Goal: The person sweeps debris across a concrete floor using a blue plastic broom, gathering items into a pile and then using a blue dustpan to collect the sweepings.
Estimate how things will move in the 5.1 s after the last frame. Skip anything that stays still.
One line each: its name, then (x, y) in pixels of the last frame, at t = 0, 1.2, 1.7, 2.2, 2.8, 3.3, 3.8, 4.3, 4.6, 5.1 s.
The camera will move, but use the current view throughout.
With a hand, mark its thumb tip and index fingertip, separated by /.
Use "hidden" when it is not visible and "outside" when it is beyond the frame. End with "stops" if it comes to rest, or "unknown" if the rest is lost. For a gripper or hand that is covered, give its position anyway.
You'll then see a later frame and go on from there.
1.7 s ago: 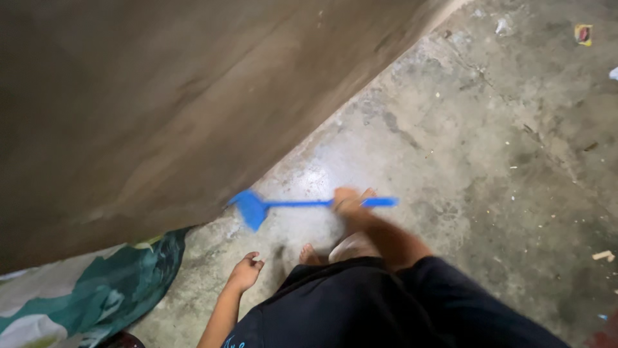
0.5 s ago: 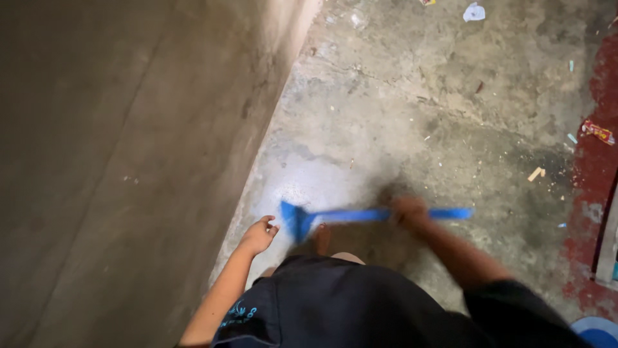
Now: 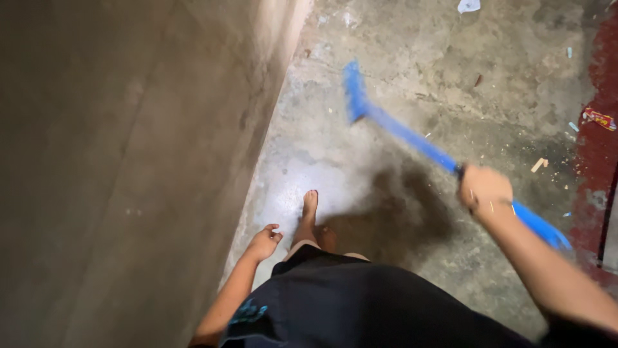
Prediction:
blue plastic broom: (423, 146) (470, 269) (473, 238) (460, 237) (510, 214) (509, 197) (548, 298) (584, 168) (590, 323) outside
left hand: (282, 233)/(277, 225) (326, 129)/(323, 126) (389, 92)/(388, 89) (423, 76)/(420, 74) (472, 63)/(469, 64) (514, 66)/(511, 69) (550, 83)/(546, 84) (585, 105)/(579, 104) (590, 111)/(582, 109) (609, 113)/(601, 112)
right hand: (464, 178)/(466, 176) outside (485, 259)/(489, 274) (486, 286)/(481, 305) (506, 213)/(500, 225) (505, 235)/(489, 252) (554, 305)/(542, 311) (580, 216)/(571, 230) outside outside

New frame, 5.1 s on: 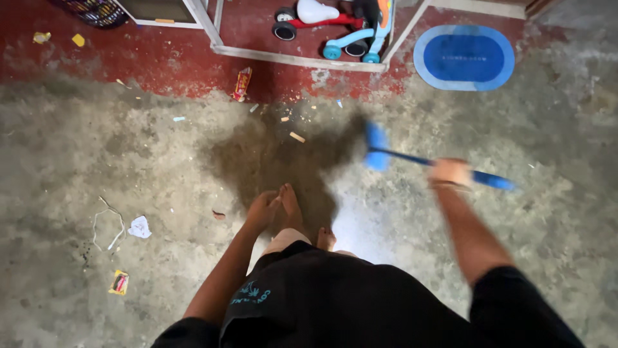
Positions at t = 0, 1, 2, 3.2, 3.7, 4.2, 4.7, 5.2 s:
blue plastic broom: (421, 160) (558, 234) (577, 130) (446, 79) (361, 40) (244, 54) (384, 30) (276, 23)
red snack wrapper: (242, 84) (242, 84) (242, 84) (242, 84) (242, 84) (96, 69) (80, 127) (80, 127)
left hand: (278, 199)/(275, 194) (359, 125)/(360, 124) (411, 134)/(403, 132) (276, 131)/(274, 131) (240, 136)/(238, 137) (213, 140)/(212, 144) (200, 94)/(201, 96) (167, 115)/(171, 118)
right hand: (430, 167)/(434, 169) (612, 288)/outside (605, 139)/(605, 142) (504, 58)/(514, 58) (375, 33)/(385, 29) (312, 32)/(317, 29) outside (284, 14)/(291, 13)

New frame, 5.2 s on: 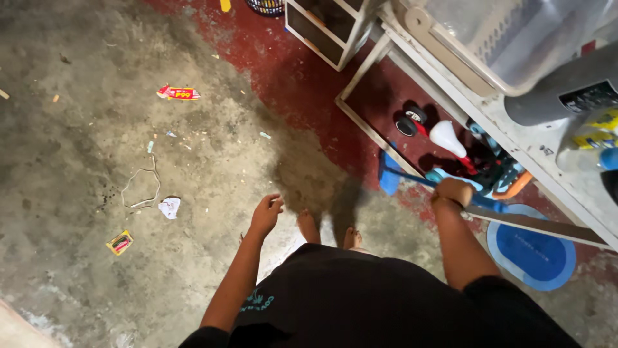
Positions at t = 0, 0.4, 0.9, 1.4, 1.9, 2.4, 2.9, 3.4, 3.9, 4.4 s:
blue plastic broom: (425, 182) (333, 131) (334, 52) (289, 38) outside outside outside (182, 32) (293, 169) (240, 119)
left hand: (280, 200)/(279, 196) (269, 200)/(268, 197) (255, 179)/(254, 177) (224, 147)/(225, 145) (225, 129)/(225, 128) (220, 157)/(219, 158) (227, 169)/(225, 168) (255, 211)/(255, 209) (306, 218)/(299, 223) (318, 229)/(315, 234)
right hand: (439, 184)/(444, 185) (365, 138)/(372, 141) (348, 41)/(352, 43) (308, 23)/(311, 29) outside outside outside (210, 5)/outside (286, 134)/(281, 122) (221, 90)/(220, 87)

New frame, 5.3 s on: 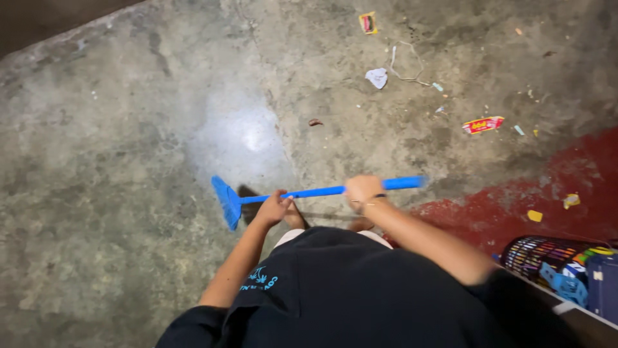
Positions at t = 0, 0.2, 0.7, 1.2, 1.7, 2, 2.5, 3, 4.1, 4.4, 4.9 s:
blue plastic broom: (311, 193) (311, 179) (430, 118) (268, 141) (406, 68) (439, 21) (235, 83) (318, 31) outside outside outside
crumpled white paper: (377, 77) (377, 77) (377, 77) (377, 77) (377, 77) (416, 25) (469, 72) stops
left hand: (291, 198)/(284, 193) (268, 196)/(263, 191) (252, 189)/(248, 185) (250, 171)/(245, 166) (244, 135)/(240, 134) (248, 127)/(244, 126) (230, 112)/(220, 104) (183, 102)/(179, 101) (162, 10)/(158, 13) outside outside
right hand: (348, 193)/(356, 193) (345, 180)/(348, 180) (443, 131)/(451, 132) (310, 143)/(322, 143) (427, 61)/(430, 61) (453, 22)/(457, 23) (275, 73)/(280, 76) (339, 29)/(345, 25) outside outside outside

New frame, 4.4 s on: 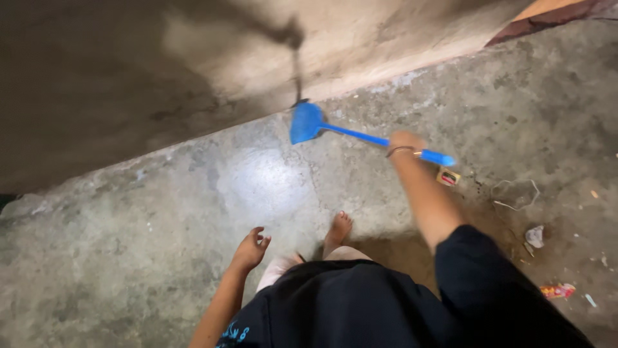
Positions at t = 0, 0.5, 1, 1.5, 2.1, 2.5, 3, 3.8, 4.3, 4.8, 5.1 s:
blue plastic broom: (367, 138) (511, 177) (378, 176) (527, 216) (471, 213) (567, 262) (518, 180) outside (616, 105) (602, 66) outside
left hand: (268, 237)/(260, 228) (292, 183)/(287, 174) (318, 147)/(316, 137) (339, 151)/(335, 142) (387, 155)/(383, 144) (389, 145)/(385, 134) (408, 123)/(403, 116) (427, 90)/(415, 83) (480, 82)/(467, 75) (499, 61)/(484, 54) (506, 44)/(493, 39)
right hand: (395, 143)/(398, 143) (520, 204)/(530, 210) (409, 222)/(415, 230) (551, 245)/(549, 250) (505, 258)/(507, 267) (592, 291)/(589, 296) (554, 211)/(554, 217) outside outside outside outside

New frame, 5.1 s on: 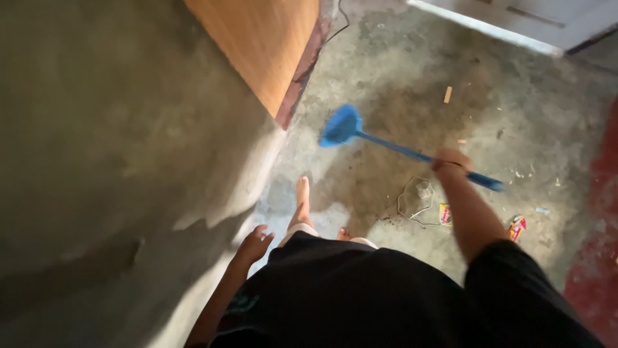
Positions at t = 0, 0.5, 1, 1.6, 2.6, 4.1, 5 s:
blue plastic broom: (404, 151) (398, 138) (406, 105) (450, 68) (482, 64) (516, 11) (556, 30)
flat wooden stick: (448, 95) (448, 95) (448, 95) (448, 95) (481, 59) (527, 97) (527, 97)
left hand: (274, 235)/(265, 226) (284, 148)/(280, 141) (291, 115)/(287, 108) outside outside outside outside
right hand: (438, 162)/(444, 160) (429, 158)/(434, 168) (432, 120)/(435, 123) (477, 92)/(480, 103) (496, 80)/(498, 96) (517, 35)/(510, 48) (553, 31)/(544, 45)

